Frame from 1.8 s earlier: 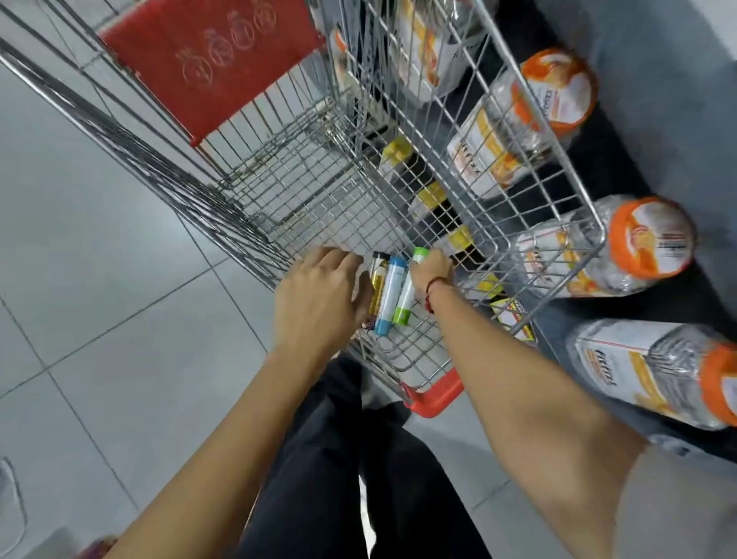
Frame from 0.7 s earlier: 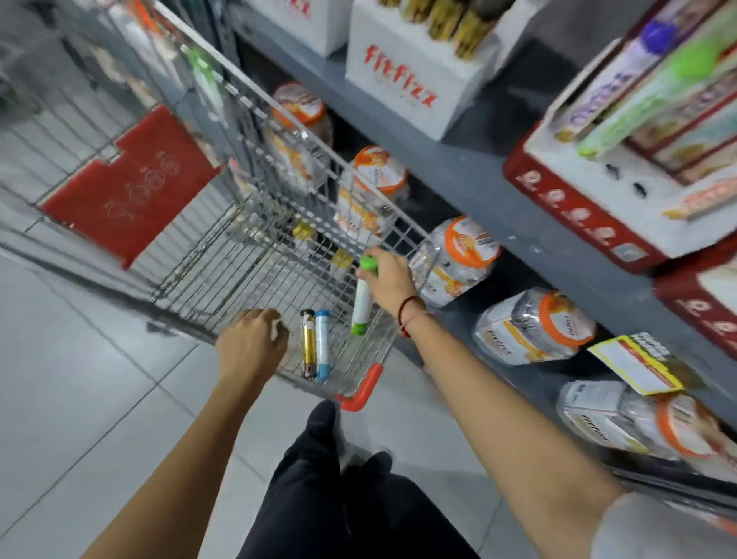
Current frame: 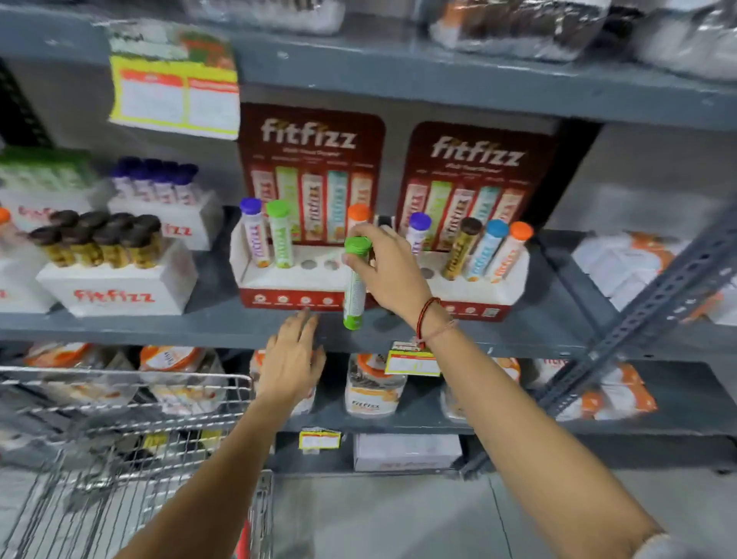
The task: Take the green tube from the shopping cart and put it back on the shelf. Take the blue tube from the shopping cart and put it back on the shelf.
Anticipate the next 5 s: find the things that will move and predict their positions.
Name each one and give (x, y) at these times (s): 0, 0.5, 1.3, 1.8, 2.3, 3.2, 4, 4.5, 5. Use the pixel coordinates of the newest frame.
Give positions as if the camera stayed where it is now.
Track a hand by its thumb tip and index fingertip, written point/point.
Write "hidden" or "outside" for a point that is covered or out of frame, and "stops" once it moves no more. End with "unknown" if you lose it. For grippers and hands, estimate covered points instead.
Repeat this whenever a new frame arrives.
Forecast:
green-capped tube: (356, 284) (419, 266) (444, 249) (443, 239) (444, 244) (432, 252) stops
blue-capped tube: (218, 542) (218, 542) (218, 542) (218, 542) (218, 542) (218, 542) (218, 542) (217, 541) (205, 520)
left hand: (318, 353)/(310, 320) (353, 351)/(337, 324) (360, 345)/(340, 319) (358, 345)/(340, 317) (359, 345)/(341, 318) (265, 361)/(263, 350) outside outside outside
right hand: (346, 254)/(348, 235) (418, 241)/(411, 232) (458, 228)/(437, 215) (457, 216)/(435, 213) (461, 233)/(439, 217) (357, 266)/(351, 255) (184, 506)/(182, 505) (191, 527)/(197, 510) (188, 497)/(193, 480)

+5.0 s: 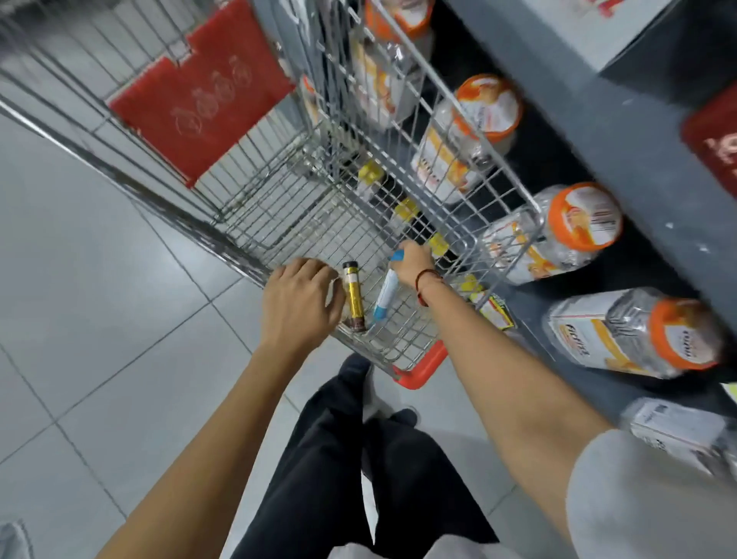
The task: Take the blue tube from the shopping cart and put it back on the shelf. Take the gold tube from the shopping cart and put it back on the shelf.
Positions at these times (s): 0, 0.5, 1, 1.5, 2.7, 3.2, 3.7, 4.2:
blue-capped tube: (388, 287) (563, 233) outside outside outside outside outside outside
left hand: (338, 282)/(329, 283) (441, 251)/(441, 226) (725, 279)/outside (688, 283)/outside (681, 280)/outside (660, 256)/(706, 207) (396, 227)/(400, 188) (325, 271)/(319, 243)
right hand: (393, 261)/(401, 249) (597, 207)/(611, 181) outside outside outside outside (539, 195)/(531, 186) (371, 274)/(364, 271)

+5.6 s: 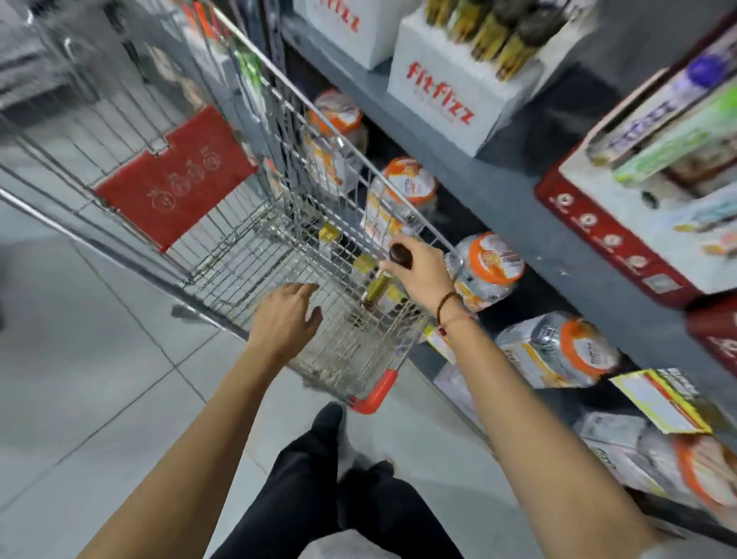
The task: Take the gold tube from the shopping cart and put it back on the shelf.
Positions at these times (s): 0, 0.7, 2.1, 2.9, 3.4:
gold tube with dark cap: (383, 278) outside outside outside outside
left hand: (319, 305)/(315, 282) (552, 271)/(568, 238) (549, 283)/(579, 246) (548, 283)/(578, 248) (547, 278)/(574, 251)
right hand: (380, 262)/(387, 248) outside outside outside outside

